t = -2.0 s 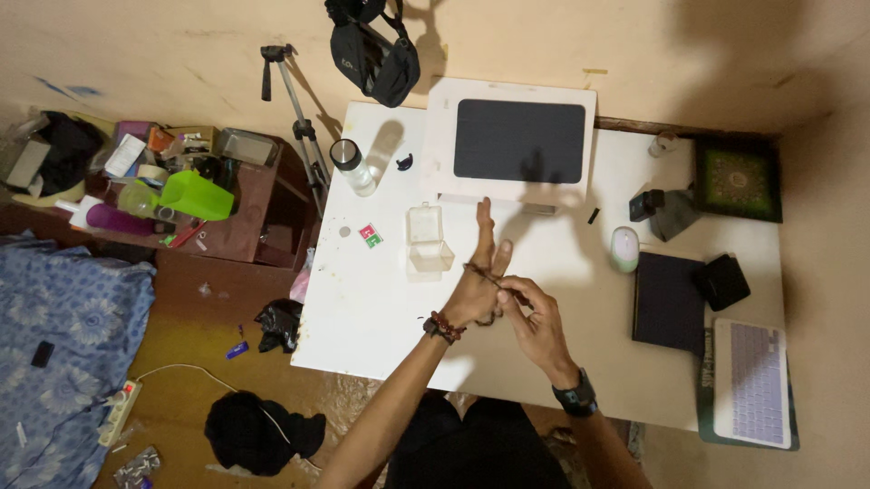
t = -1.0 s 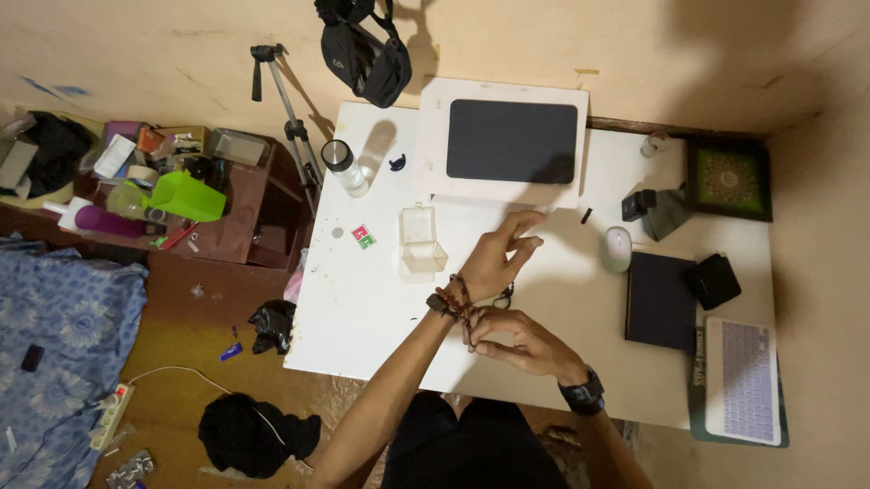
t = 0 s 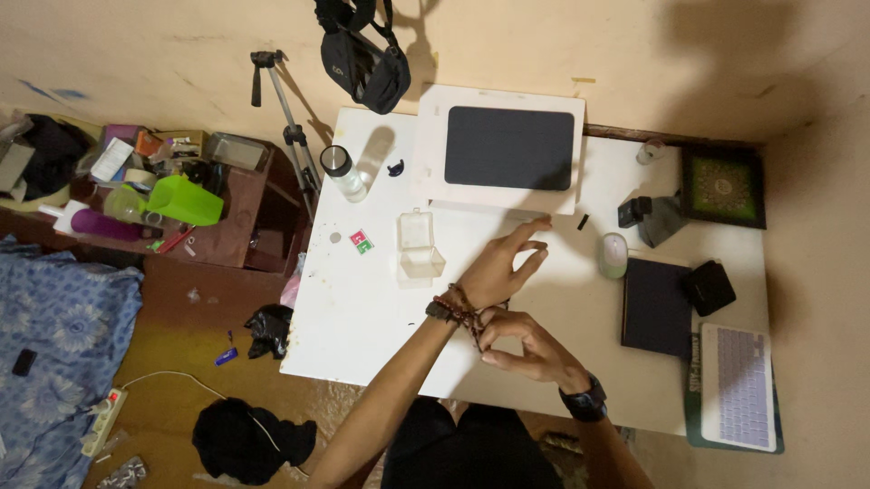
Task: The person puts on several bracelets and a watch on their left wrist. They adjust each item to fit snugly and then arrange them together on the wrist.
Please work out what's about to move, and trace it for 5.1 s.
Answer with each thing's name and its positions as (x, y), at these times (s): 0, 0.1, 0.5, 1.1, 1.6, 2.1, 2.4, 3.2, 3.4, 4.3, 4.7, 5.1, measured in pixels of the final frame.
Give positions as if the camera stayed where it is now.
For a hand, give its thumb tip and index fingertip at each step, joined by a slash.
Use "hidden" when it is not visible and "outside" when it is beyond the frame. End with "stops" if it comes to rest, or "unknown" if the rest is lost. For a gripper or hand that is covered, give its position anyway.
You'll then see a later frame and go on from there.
dark cord bracelet: (466, 307) (465, 307) (457, 315) (456, 294) (449, 295) (452, 291) (454, 304) (448, 302) (432, 293) (443, 303) (448, 303) (457, 306)
left hand: (546, 253)/(551, 223) (542, 251)/(545, 219) (548, 256)/(546, 214) (485, 197)/(517, 177) (437, 187)/(488, 169) (467, 201)/(505, 211) (484, 213)/(514, 242) (427, 204)/(466, 238) (402, 191)/(443, 223) (413, 196)/(444, 220) (426, 195)/(455, 222) (444, 197)/(475, 222)
right hand: (481, 361)/(486, 359) (479, 370)/(477, 361) (470, 369)/(467, 364) (477, 328)/(469, 317) (484, 317)/(476, 299) (498, 295)/(501, 281) (491, 296)/(493, 287) (487, 310)/(488, 307) (488, 327)/(489, 324) (490, 323)/(483, 321) (482, 319)/(481, 311) (481, 310)/(484, 282)

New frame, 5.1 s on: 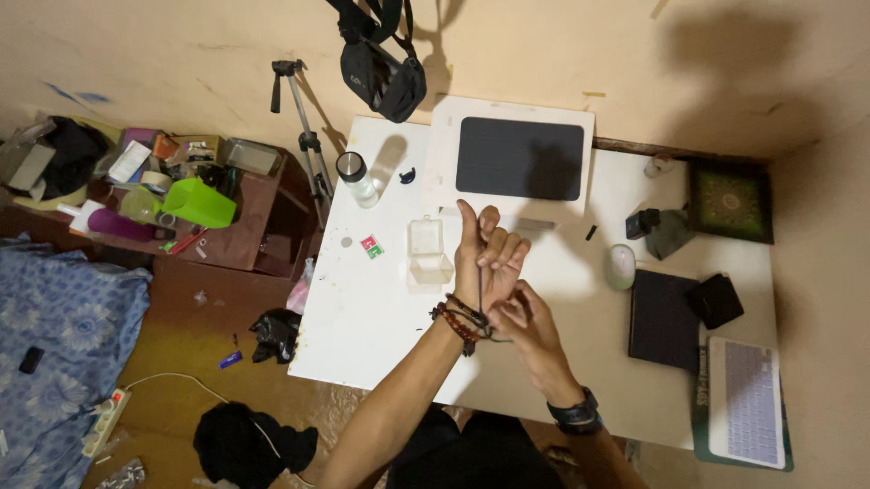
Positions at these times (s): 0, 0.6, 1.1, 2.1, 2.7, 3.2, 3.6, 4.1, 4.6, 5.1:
dark cord bracelet: (466, 310) (475, 309) (455, 316) (399, 371) (421, 355) (430, 346) (430, 350) (430, 352) (426, 357) (438, 361)
tan beaded cord bracelet: hidden hidden hidden (482, 323) (496, 307) (505, 301) (522, 304) (516, 307) (515, 289) (492, 269)
left hand: (457, 202)/(487, 227) (491, 202)/(513, 236) (510, 244)/(515, 261) (440, 310)/(438, 304) (485, 310)/(488, 300) (482, 278)/(500, 294) (511, 310)/(513, 292) (507, 295)/(513, 283) (504, 294)/(518, 294) (492, 280)/(507, 264)
right hand: (490, 314)/(493, 287) (489, 309)/(479, 303) (493, 331)/(504, 302) (481, 318)/(485, 314) (510, 298)/(500, 294) (533, 299)/(522, 296) (538, 289)/(524, 294) (528, 297)/(512, 303) (533, 283)/(513, 285) (511, 294)/(503, 286)

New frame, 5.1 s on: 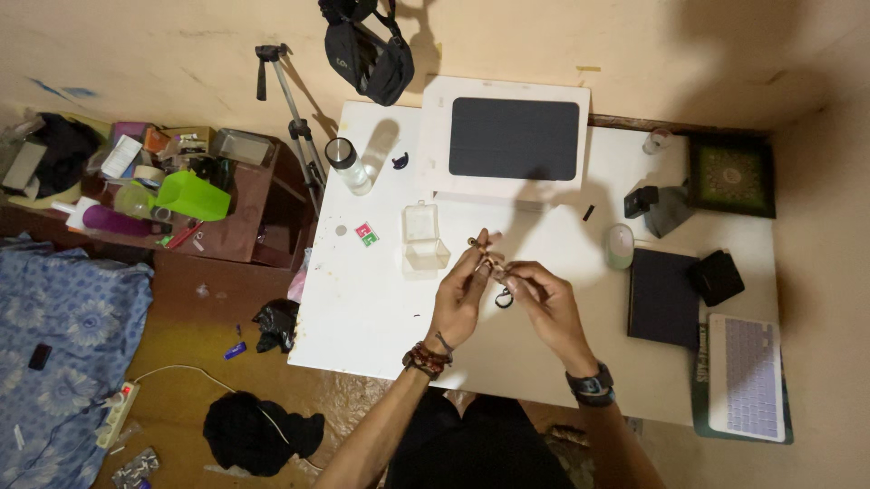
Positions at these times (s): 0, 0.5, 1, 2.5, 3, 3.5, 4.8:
dark cord bracelet: (435, 352) (441, 348) (434, 342) (440, 338) (446, 345) (450, 345) (450, 335)
tan beaded cord bracelet: (488, 257) (486, 263) (484, 256) (483, 264) (489, 282) (491, 283) (466, 283)
left hand: (488, 267)/(503, 251) (491, 276)/(506, 262) (486, 265)/(484, 225) (499, 266)/(510, 224) (492, 253)/(490, 218) (483, 255)/(498, 226) (495, 269)/(494, 214)
right hand: (508, 280)/(500, 273) (498, 289)/(496, 282) (497, 279)/(494, 269) (488, 288)/(496, 271) (498, 299)/(493, 293) stops

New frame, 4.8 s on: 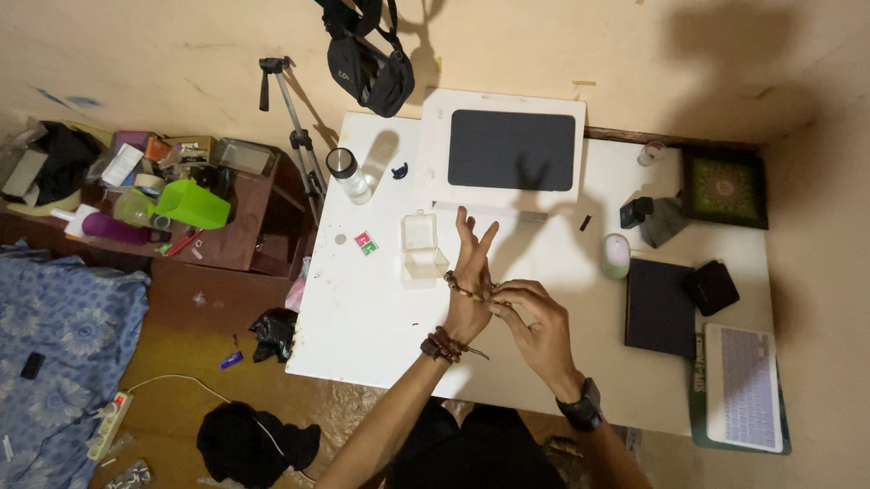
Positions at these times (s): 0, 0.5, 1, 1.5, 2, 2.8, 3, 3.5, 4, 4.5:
dark cord bracelet: (450, 341) (446, 334) (451, 325) (454, 324) (446, 314) (439, 310) (438, 312) (449, 325) stops
tan beaded cord bracelet: (466, 289) (473, 281) (475, 274) (482, 277) (462, 292) (455, 298) (458, 299) (455, 312) stops
left hand: (494, 276)/(493, 221) (494, 249)/(479, 211) (474, 230)/(485, 200) (528, 277)/(530, 223) (493, 246)/(490, 194) (498, 236)/(515, 213) (499, 231)/(518, 224) (465, 221)/(492, 217) (445, 221)/(468, 216) (478, 222)/(505, 225)
right hand: (495, 310)/(495, 298) (494, 305)/(499, 286) (496, 305)/(496, 289) (499, 299)/(506, 274) (481, 321)/(480, 309) (482, 315)/(482, 307) (490, 312)/(489, 304) (476, 308)/(478, 295) (484, 311)/(486, 299) (485, 315)/(489, 299)

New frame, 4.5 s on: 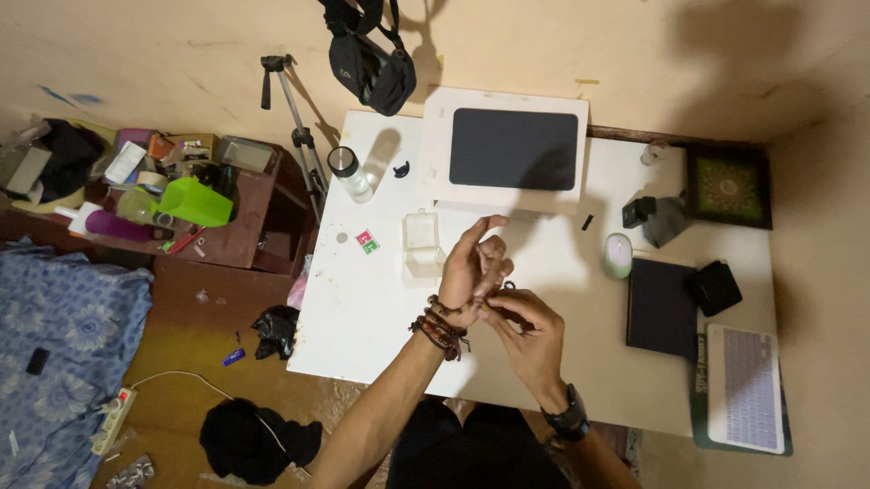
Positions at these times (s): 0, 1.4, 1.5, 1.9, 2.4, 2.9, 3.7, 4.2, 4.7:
dark cord bracelet: (444, 326) (448, 333) (448, 333) (451, 334) (449, 342) (456, 347) (456, 344) (458, 343) (445, 323)
tan beaded cord bracelet: (453, 308) (459, 311) (460, 313) (459, 316) (458, 321) (462, 322) (461, 316) (467, 325) (463, 310)
left hand: (478, 220)/(505, 223) (484, 231)/(506, 253) (492, 236)/(507, 258) (469, 236)/(494, 273) (459, 248)/(480, 265) (434, 246)/(471, 263) (435, 232)/(467, 261) (448, 229)/(486, 260) (456, 204)/(486, 231)
right hand: (485, 312)/(489, 297) (491, 309)/(501, 297) (495, 308)/(506, 296) (493, 311)/(505, 304) (489, 320)/(497, 309) (498, 329)/(502, 329) (497, 326)/(499, 326) (512, 307)/(521, 313) (498, 325)/(497, 309)

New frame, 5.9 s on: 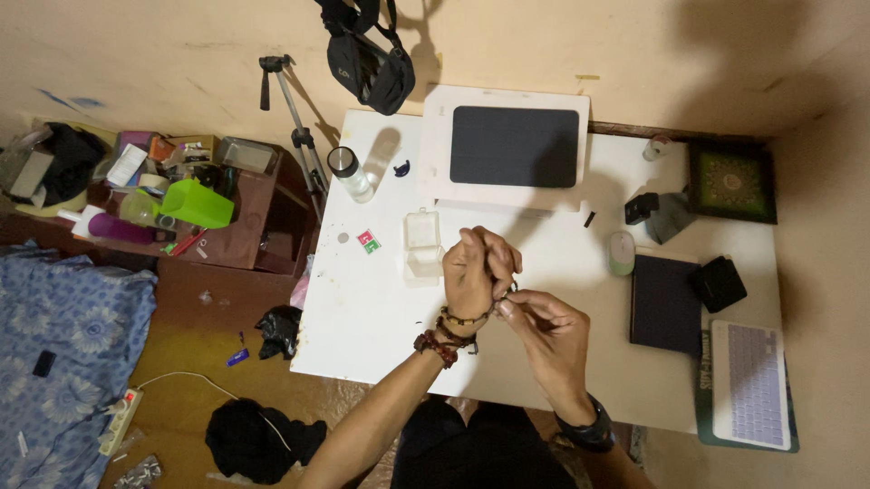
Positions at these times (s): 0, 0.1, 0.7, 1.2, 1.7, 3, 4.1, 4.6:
left hand: (460, 232)/(500, 259) (451, 238)/(496, 262) (426, 245)/(492, 276) (422, 246)/(480, 272) (432, 243)/(482, 265) (429, 235)/(479, 264) (424, 235)/(470, 260) (428, 217)/(470, 248)
right hand: (508, 307)/(505, 293) (506, 308)/(500, 297) (500, 315)/(491, 305) (493, 318)/(492, 304) (497, 319)/(499, 308) (504, 309)/(505, 297) (489, 321)/(490, 304) (510, 316)/(512, 306)

